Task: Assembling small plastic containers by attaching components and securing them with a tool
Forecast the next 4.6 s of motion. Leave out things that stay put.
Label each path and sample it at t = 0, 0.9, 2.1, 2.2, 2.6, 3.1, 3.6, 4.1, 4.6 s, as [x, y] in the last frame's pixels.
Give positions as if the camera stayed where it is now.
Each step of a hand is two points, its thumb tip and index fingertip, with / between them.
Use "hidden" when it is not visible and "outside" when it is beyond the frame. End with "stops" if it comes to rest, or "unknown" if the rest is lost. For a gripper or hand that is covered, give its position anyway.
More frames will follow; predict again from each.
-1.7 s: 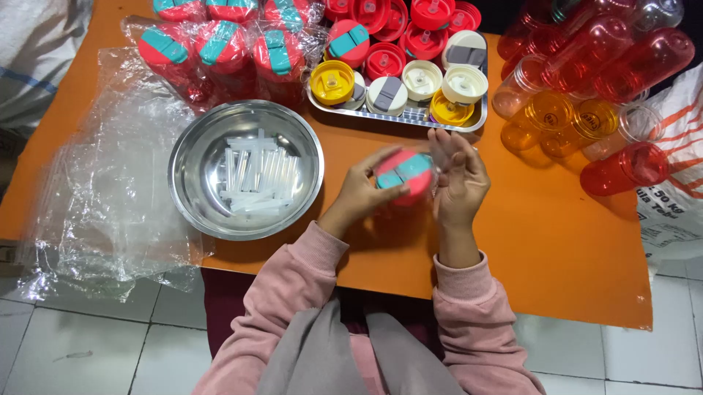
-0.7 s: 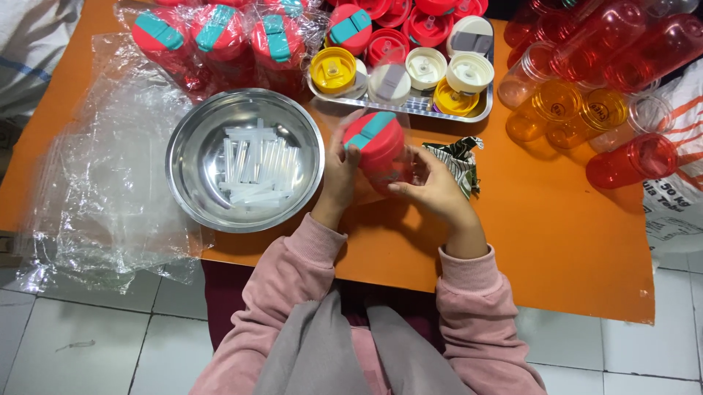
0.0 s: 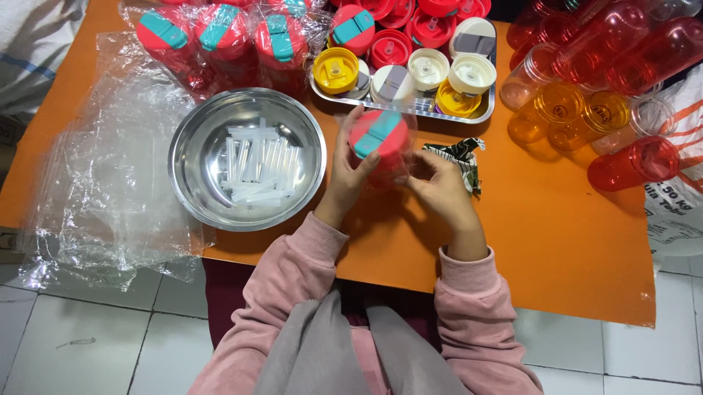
red bottle with teal-tab lid in clear bag: [381, 145] [399, 168] [398, 168] [398, 167] [398, 175] [402, 174] [407, 167] [422, 177] [404, 174]
left hand: [379, 154]/[360, 109] [375, 159]/[385, 141] [378, 147]/[369, 166] [378, 147]/[369, 165] [380, 146]/[369, 151] [371, 143]/[362, 153] [445, 200]/[440, 159] [427, 215]/[426, 160] [408, 174]/[390, 133]
right hand: [392, 178]/[400, 155] [428, 159]/[432, 124] [424, 159]/[425, 144] [417, 160]/[425, 152] [425, 151]/[431, 165] [434, 140]/[441, 160] [438, 141]/[441, 161] [465, 138]/[447, 156] [478, 137]/[455, 135]

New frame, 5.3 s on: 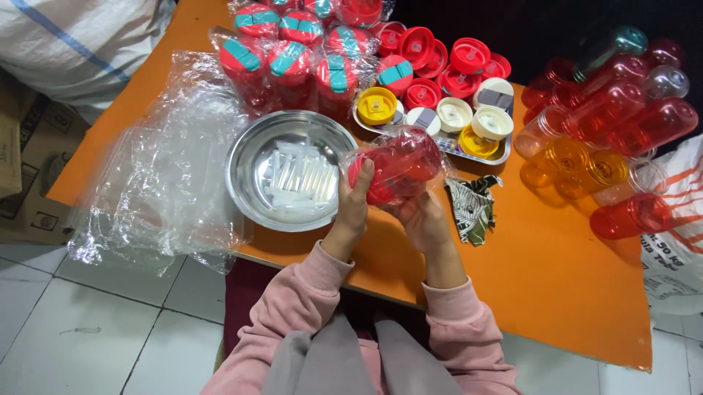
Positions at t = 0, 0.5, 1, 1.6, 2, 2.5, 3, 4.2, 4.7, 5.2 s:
red bottle with teal-tab lid in clear bag: [395, 167] [368, 118] [325, 27] [300, 0] outside outside stops
translucent red bottle without lid: [631, 217] [631, 217] [631, 217] [631, 217] [631, 217] [631, 217] [631, 217] [605, 222] [551, 185] [411, 157]
green and white patterned cloth: [472, 206] [472, 206] [472, 206] [472, 206] [472, 206] [472, 206] [472, 206] [472, 206] [472, 206] [458, 192]
left hand: [372, 160]/[371, 148] [345, 121]/[332, 114] [293, 31]/[291, 37] [287, 6]/[279, 3] [295, 21]/outside [366, 63]/[356, 41] [513, 174]/[516, 161] [608, 234]/[594, 204] [554, 191]/[543, 162] [388, 142]/[408, 144]
right hand: [422, 183]/[396, 168] [394, 136]/[373, 130] [348, 52]/[346, 43] [320, 34]/[325, 4] [336, 32]/[337, 10] [469, 126]/[466, 118] [552, 183]/[548, 175] [646, 244]/[621, 230] [590, 230]/[580, 199] [434, 223]/[448, 197]

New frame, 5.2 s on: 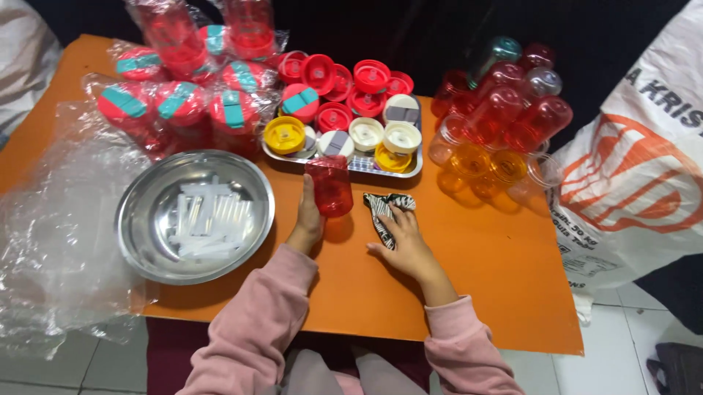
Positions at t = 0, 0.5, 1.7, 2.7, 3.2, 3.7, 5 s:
translucent red bottle without lid: [331, 185] [339, 190] [333, 180] [318, 179] [322, 182] [331, 190] [335, 194]
green and white patterned cloth: [386, 213] [373, 228] [317, 198] [321, 199] [349, 194] stops
left hand: [305, 173]/[329, 172] [316, 173]/[344, 180] [311, 165]/[352, 170] [292, 165]/[328, 163] [298, 164]/[329, 162] [302, 172]/[338, 170] [305, 173]/[342, 175]
right hand: [369, 247]/[380, 218] [366, 239]/[362, 226] [312, 215]/[309, 201] [325, 209]/[327, 185] [354, 205]/[361, 184] [355, 201]/[352, 179] [359, 201]/[351, 190]

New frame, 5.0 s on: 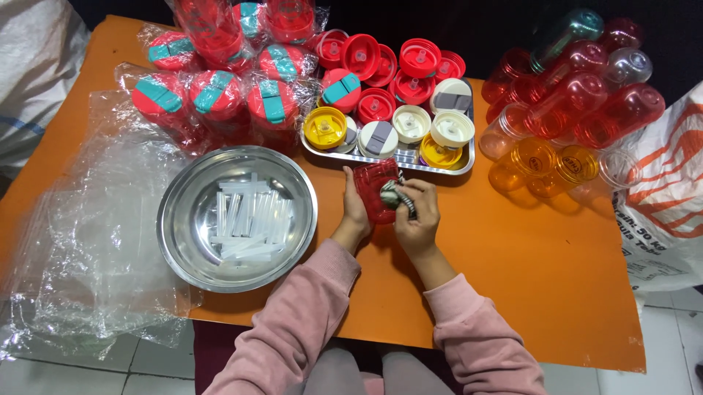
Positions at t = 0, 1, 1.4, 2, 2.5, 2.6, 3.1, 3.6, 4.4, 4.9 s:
green and white patterned cloth: [397, 195] [404, 195] [382, 200] stops
left hand: [344, 166]/[383, 169] [348, 162]/[387, 180] [376, 157]/[382, 158] [366, 167]/[389, 166] [353, 164]/[381, 168] [351, 161]/[395, 167] [349, 162]/[380, 174] [345, 169]/[383, 167] [352, 162]/[394, 172] [341, 168]/[386, 166]
right hand: [405, 200]/[397, 189] [401, 201]/[405, 186] [373, 207]/[379, 191] [370, 210]/[372, 193] [381, 209]/[383, 188] [373, 212]/[377, 191] [374, 211]/[379, 190] [382, 207]/[384, 184] [380, 208]/[383, 190] [381, 206]/[383, 193]

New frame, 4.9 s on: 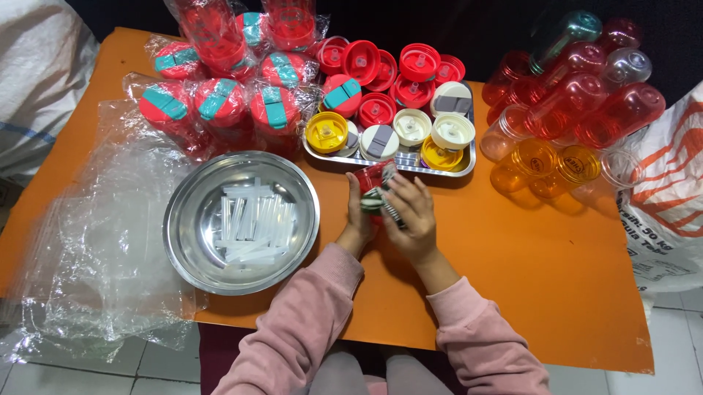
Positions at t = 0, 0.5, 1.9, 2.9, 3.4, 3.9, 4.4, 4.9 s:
translucent red bottle without lid: [375, 189] [372, 190] [384, 189] [386, 197] [373, 194] [386, 203] [387, 199] [369, 188]
green and white patterned cloth: [380, 200] [378, 206] [379, 199] [397, 194] [403, 188] [411, 186] [405, 190] [404, 192]
left hand: [342, 171]/[386, 168] [344, 169]/[389, 166] [364, 174]/[404, 172] [357, 170]/[386, 162] [343, 176]/[381, 166] [361, 170]/[400, 177] [367, 171]/[398, 175] [337, 166]/[375, 163]
right hand: [382, 207]/[382, 194] [381, 216]/[377, 200] [381, 206]/[380, 191] [385, 206]/[383, 190] [397, 201]/[392, 179] [404, 199]/[398, 181] [395, 203]/[391, 186] [403, 207]/[396, 190]

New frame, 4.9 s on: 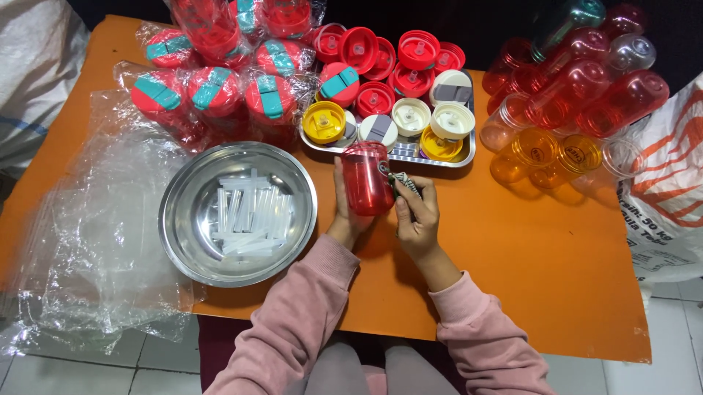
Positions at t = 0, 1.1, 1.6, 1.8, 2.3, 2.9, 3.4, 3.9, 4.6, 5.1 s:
translucent red bottle without lid: [368, 179] [373, 180] [372, 180] [368, 178] [366, 171] [377, 171] [374, 159] [393, 176] [399, 188] [394, 191]
green and white patterned cloth: [403, 183] [408, 180] [402, 184] [384, 194] [396, 188] [414, 180] [416, 179] [436, 177] [436, 176] [426, 179]
left hand: [336, 157]/[374, 153] [343, 165]/[371, 167] [345, 160]/[369, 162] [339, 164]/[367, 168] [334, 158]/[370, 160] [357, 160]/[385, 155] [373, 162]/[360, 151] [377, 171]/[388, 154] [380, 178]/[402, 163] [387, 183]/[392, 158]
right hand: [402, 198]/[396, 180] [405, 193]/[401, 171] [399, 192]/[388, 176] [383, 202]/[370, 188] [394, 195]/[381, 184] [405, 189]/[405, 164] [415, 189]/[408, 169] [435, 183]/[428, 167] [436, 183]/[429, 173] [427, 185]/[416, 180]

